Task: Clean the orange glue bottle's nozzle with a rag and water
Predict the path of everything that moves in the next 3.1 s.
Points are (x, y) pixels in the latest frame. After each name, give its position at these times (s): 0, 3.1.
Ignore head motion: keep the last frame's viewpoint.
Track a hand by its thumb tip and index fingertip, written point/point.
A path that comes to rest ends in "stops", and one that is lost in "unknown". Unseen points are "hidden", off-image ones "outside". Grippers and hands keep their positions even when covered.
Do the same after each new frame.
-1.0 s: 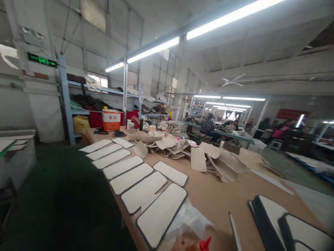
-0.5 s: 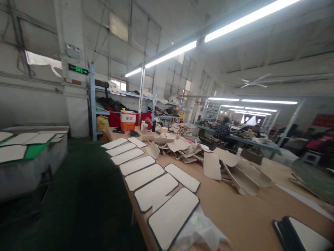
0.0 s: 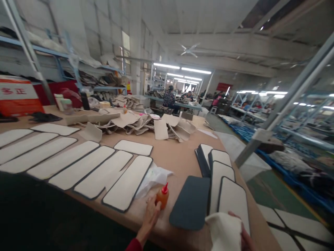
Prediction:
orange glue bottle with red nozzle: (162, 198) (175, 205)
off-white rag: (224, 232) outside
left hand: (159, 201)/(158, 194) (253, 235)/(263, 246)
right hand: (236, 223)/(228, 214) outside

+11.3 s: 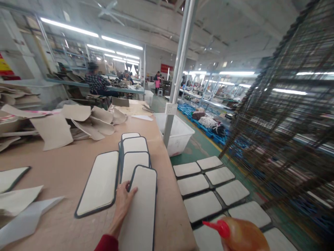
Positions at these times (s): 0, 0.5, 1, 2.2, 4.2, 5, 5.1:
orange glue bottle with red nozzle: hidden (225, 205) (226, 220) (211, 220) (162, 199) (197, 213) (205, 215)
cream mat with dark border: (140, 211) (151, 246) hidden (107, 243) (107, 222) stops
left hand: (138, 187)/(132, 182) (145, 232)/(155, 221) unknown

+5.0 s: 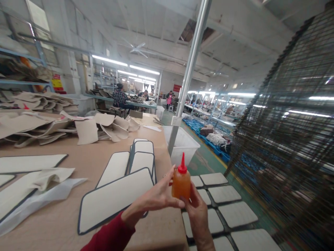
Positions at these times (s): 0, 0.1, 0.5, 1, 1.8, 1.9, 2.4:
orange glue bottle with red nozzle: (181, 184) (186, 186) (181, 197) (165, 223) outside outside outside
left hand: (184, 207)/(179, 165) (182, 199)/(176, 161) (186, 199)/(185, 171) (167, 223)/(153, 183) outside outside outside
right hand: (183, 193)/(189, 178) (187, 194)/(190, 179) (187, 208)/(188, 187) (181, 229)/(175, 208) (125, 234)/(99, 234) (103, 241)/(79, 237) outside

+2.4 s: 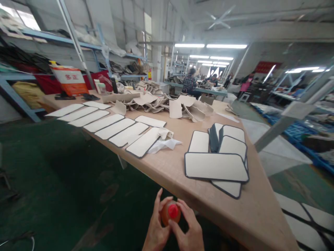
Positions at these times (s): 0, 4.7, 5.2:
clear plastic water bottle: hidden (181, 204) (177, 213)
right hand: (173, 220)/(174, 204) (183, 200)/(185, 198) (180, 211)/(182, 208)

